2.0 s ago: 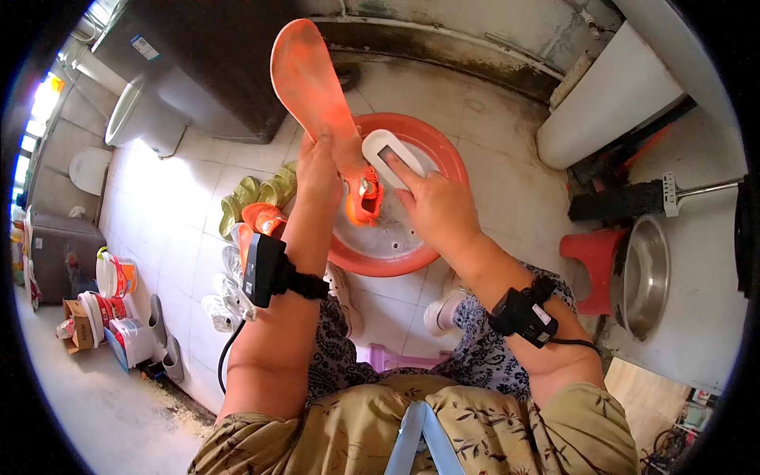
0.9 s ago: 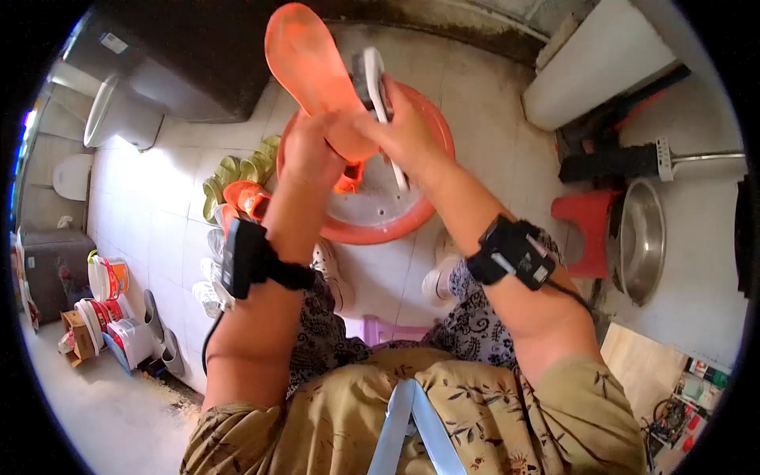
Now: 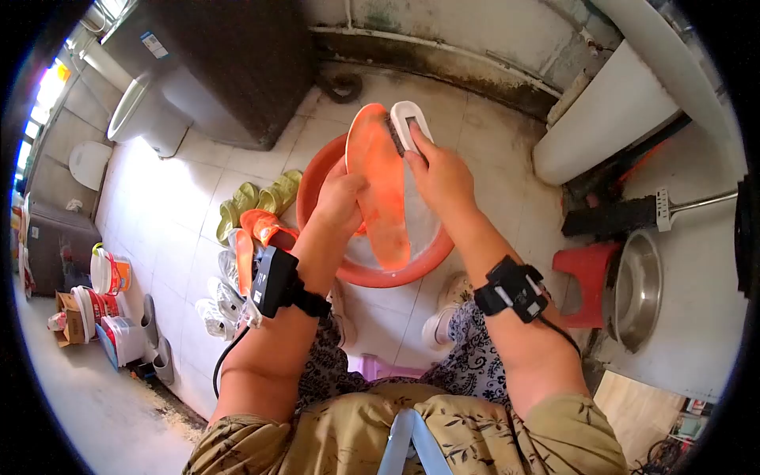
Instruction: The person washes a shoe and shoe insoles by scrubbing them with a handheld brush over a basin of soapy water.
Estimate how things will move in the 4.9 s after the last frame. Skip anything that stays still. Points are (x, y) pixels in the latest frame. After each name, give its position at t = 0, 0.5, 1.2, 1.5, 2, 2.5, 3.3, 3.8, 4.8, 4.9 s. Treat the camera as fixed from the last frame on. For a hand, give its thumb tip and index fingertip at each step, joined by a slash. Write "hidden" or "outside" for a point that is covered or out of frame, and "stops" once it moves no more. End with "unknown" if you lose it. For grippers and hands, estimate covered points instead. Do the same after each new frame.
orange shoe insole: (380, 185) (380, 193) (377, 187) (358, 178) (369, 185) (370, 195) (364, 194) (363, 185) (354, 188) (357, 187)
white scrub brush: (416, 139) (420, 142) (418, 172) (404, 180) (405, 174) (380, 154) (372, 150) (384, 149) (372, 155) (401, 165)
left hand: (371, 180)/(377, 140) (372, 187)/(379, 141) (367, 179)/(372, 145) (339, 149)/(354, 137) (338, 148)/(349, 135) (351, 163)/(352, 127) (343, 160)/(343, 130) (340, 154)/(341, 120) (326, 158)/(329, 120) (325, 158)/(327, 124)
right hand: (409, 151)/(412, 124) (413, 156)/(418, 131) (404, 175)/(420, 134) (402, 207)/(401, 159) (404, 188)/(408, 134) (377, 176)/(373, 140) (376, 178)/(363, 145) (370, 181)/(358, 146) (391, 183)/(375, 156) (410, 181)/(395, 157)

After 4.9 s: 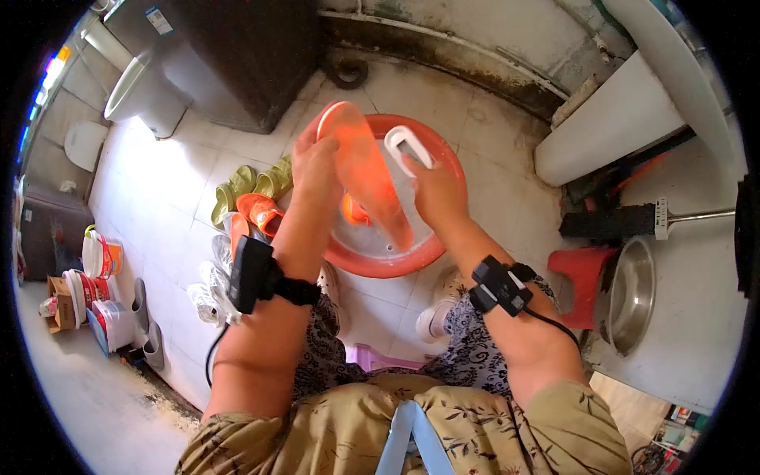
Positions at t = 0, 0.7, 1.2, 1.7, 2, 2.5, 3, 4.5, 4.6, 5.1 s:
orange shoe insole: (368, 176) (383, 189) (380, 180) (387, 189) (386, 193) (369, 172) (372, 166) (394, 195) (396, 199) (386, 189)
white scrub brush: (413, 157) (401, 139) (408, 129) (408, 137) (427, 141) (417, 146) (423, 139) (405, 147) (412, 153) (439, 185)
left hand: (338, 143)/(342, 108) (356, 152)/(359, 123) (350, 149)/(354, 118) (361, 154)/(367, 124) (356, 154)/(363, 128) (333, 142)/(334, 119) (340, 138)/(340, 113) (366, 159)/(376, 126) (367, 161)/(377, 130) (340, 148)/(345, 122)
right hand: (421, 174)/(408, 147) (405, 164)/(391, 137) (404, 168)/(389, 134) (414, 163)/(398, 138) (429, 158)/(419, 131) (417, 181)/(402, 150) (415, 167)/(413, 129) (412, 173)/(400, 145) (420, 176)/(414, 147) (424, 207)/(427, 171)

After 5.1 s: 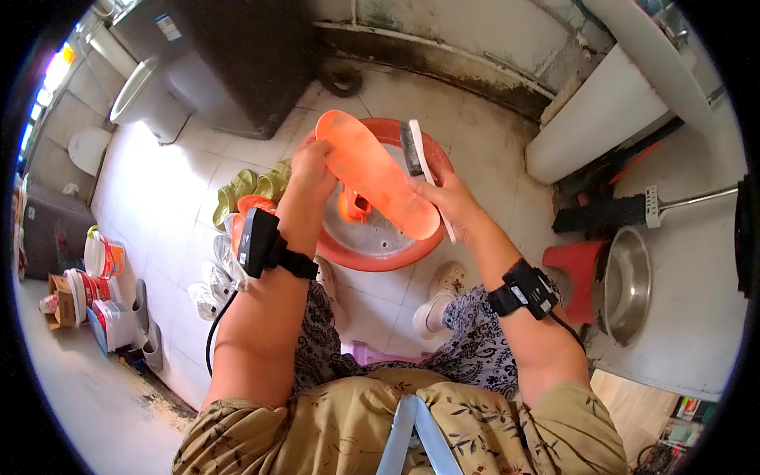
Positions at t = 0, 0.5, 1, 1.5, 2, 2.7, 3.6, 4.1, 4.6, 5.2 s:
orange shoe insole: (375, 175) (364, 194) (379, 246) (382, 256) (387, 257) (386, 248) (380, 227) (388, 209) (393, 217) (394, 199)
white scrub brush: (423, 169) (410, 204) (404, 243) (396, 242) (410, 222) (410, 247) (457, 210) (468, 187) (451, 184) (451, 181)
left hand: (335, 140)/(340, 118) (363, 200)/(378, 184) (380, 253)/(385, 198) (381, 254)/(393, 199) (383, 257)/(399, 203) (386, 248)/(400, 198) (378, 215)/(396, 207) (400, 210)/(393, 197) (394, 232)/(384, 210) (386, 197)/(390, 203)
right hand: (408, 186)/(413, 159) (388, 236)/(411, 183) (396, 263)/(394, 226) (400, 255)/(394, 223) (414, 225)/(420, 193) (408, 251)/(412, 219) (453, 199)/(458, 185) (464, 193)/(464, 170) (452, 203)/(454, 177) (448, 196)/(452, 173)

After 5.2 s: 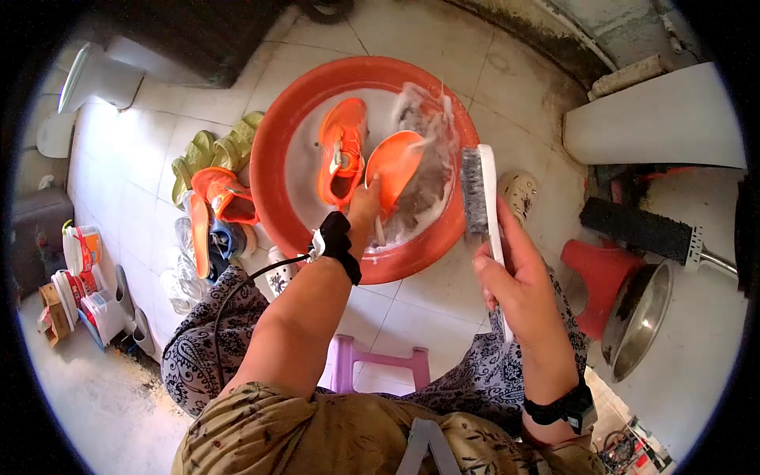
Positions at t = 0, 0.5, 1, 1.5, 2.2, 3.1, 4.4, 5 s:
orange shoe insole: (389, 175) (384, 188) (388, 180) (365, 178) (391, 209) (345, 242) (343, 232) (367, 238)
white scrub brush: (488, 220) (481, 213) (483, 212) (387, 251) (408, 182) (358, 230) (363, 244) (374, 213)
left hand: (379, 172)/(384, 178) (375, 226)/(373, 200) (375, 164)/(400, 169) (328, 156)/(376, 153) (378, 186)/(408, 181) (315, 167)/(358, 166) (314, 166)/(353, 150) (348, 177)/(368, 154)
right hand: (479, 257)/(491, 197) (471, 259)/(482, 195) (470, 237)/(485, 187) (385, 286)/(391, 239) (403, 194)/(417, 163) (356, 261)/(362, 222) (359, 269)/(367, 228) (372, 226)/(379, 191)

